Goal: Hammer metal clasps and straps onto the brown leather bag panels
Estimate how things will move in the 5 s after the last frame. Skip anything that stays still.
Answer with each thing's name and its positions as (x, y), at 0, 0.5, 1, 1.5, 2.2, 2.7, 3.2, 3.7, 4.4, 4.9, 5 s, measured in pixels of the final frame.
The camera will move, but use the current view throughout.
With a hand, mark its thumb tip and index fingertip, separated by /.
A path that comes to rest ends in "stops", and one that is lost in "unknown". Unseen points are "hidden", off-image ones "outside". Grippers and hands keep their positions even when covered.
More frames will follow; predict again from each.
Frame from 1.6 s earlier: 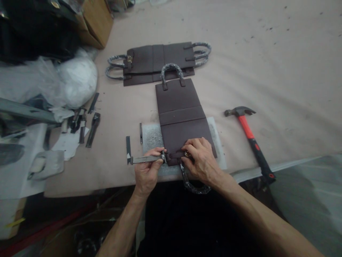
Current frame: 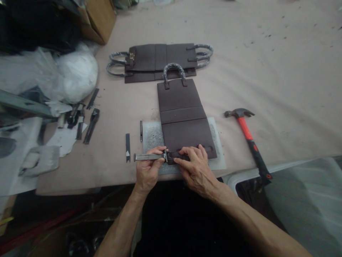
claw hammer with red and black handle: (250, 138) (250, 138) (250, 138) (250, 138) (250, 138) (250, 138) (250, 138) (250, 138) (272, 167) (257, 185) (299, 178)
silver two-pronged punch: (150, 157) (157, 155) (164, 154) (154, 158) (160, 161) (159, 165) (165, 157) (173, 153) (176, 149) stops

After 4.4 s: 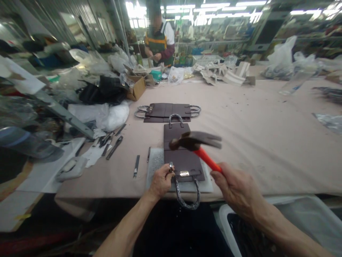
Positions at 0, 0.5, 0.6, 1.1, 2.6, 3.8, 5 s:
claw hammer with red and black handle: (220, 170) (210, 177) (222, 168) (231, 170) (229, 174) stops
silver two-pronged punch: (172, 168) (172, 170) (172, 168) (171, 170) (184, 166) stops
left hand: (171, 173)/(174, 172) (171, 173)/(174, 171) (171, 173)/(174, 171) (172, 173)/(173, 171) (192, 171)/(192, 169) stops
right hand: (212, 171)/(216, 178) (208, 176)/(215, 186) (214, 171)/(219, 181) (227, 168)/(229, 178) (205, 188)/(199, 180) (204, 187)/(198, 179) (206, 179)/(200, 173)

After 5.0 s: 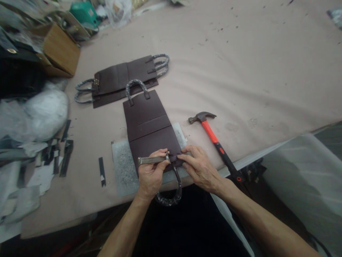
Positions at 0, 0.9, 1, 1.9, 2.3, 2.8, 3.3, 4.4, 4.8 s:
silver two-pronged punch: (153, 160) (149, 162) (150, 162) (157, 160) (156, 159) (157, 159) (156, 156) (165, 161) (161, 161)
left hand: (167, 159)/(166, 156) (164, 159)/(163, 156) (164, 160)/(163, 157) (169, 162)/(171, 160) (168, 162)/(169, 159) (168, 161)/(169, 158) (170, 158)/(169, 154) (173, 159)/(174, 156) (172, 160)/(174, 158)
right hand: (186, 162)/(178, 157) (180, 155)/(177, 151) (180, 158)/(177, 153) (181, 156)/(176, 156) (188, 165)/(176, 164) (187, 165)/(175, 164) (189, 170)/(176, 162) stops

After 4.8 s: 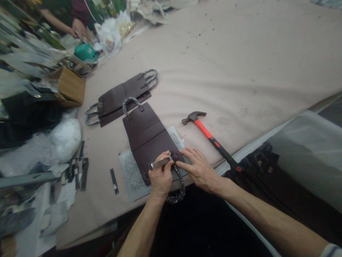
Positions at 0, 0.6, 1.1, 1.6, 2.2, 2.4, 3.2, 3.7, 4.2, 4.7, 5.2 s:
claw hammer with red and black handle: (211, 138) (211, 138) (211, 138) (209, 140) (230, 158) (220, 163) (212, 140) (207, 142) stops
silver two-pronged punch: (160, 163) (163, 161) (166, 158) (170, 155) (173, 155) (173, 155) (171, 156) (142, 153) (108, 178) (106, 185) (106, 185)
left hand: (170, 161)/(171, 158) (171, 159)/(172, 157) (172, 159)/(173, 156) (173, 158)/(175, 156) (174, 158)/(176, 157) (174, 158)/(176, 157) (174, 158)/(175, 155) (154, 151)/(156, 149) (114, 182)/(115, 187) (143, 177)/(144, 175) (150, 175)/(153, 174)
right hand: (189, 168)/(176, 163) (187, 168)/(176, 162) (210, 145)/(207, 138) (198, 141)/(203, 142) (215, 180)/(231, 186) (211, 179)/(229, 186) (207, 141)/(212, 148) (177, 161)/(170, 153) (175, 159)/(171, 160) stops

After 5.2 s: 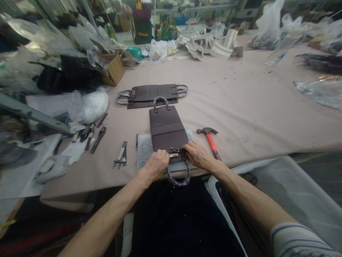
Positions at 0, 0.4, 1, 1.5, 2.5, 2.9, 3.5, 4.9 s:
dark flat steel chisel: (125, 155) (125, 155) (125, 155) (125, 155) (125, 155) (125, 155) (127, 153) (143, 152)
left hand: (164, 159)/(166, 159) (158, 160)/(164, 162) (159, 161)/(165, 162) (157, 161)/(162, 161) (123, 154)/(119, 155) (119, 154)/(116, 155) (128, 154)/(126, 154) (150, 152)/(148, 148)
right hand: (187, 151)/(184, 152) (193, 154)/(187, 157) (191, 157)/(182, 155) (179, 159)/(177, 153) (179, 158)/(178, 154) (179, 158)/(178, 154) (180, 158)/(178, 154) (175, 166)/(170, 160)

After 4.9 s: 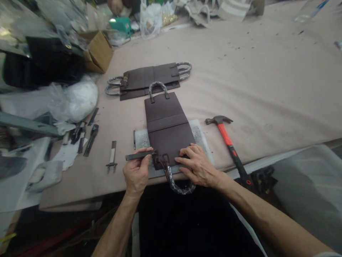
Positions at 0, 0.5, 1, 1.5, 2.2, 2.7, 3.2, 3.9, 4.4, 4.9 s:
dark flat steel chisel: (140, 155) (162, 159) (165, 160) (164, 160) (152, 155) (162, 158) (164, 159) (165, 157) stops
left hand: (150, 154)/(147, 149) (168, 159)/(168, 153) (170, 160)/(171, 155) (170, 159)/(170, 155) (160, 156)/(154, 152) (167, 158)/(167, 153) (169, 159)/(170, 154) stops

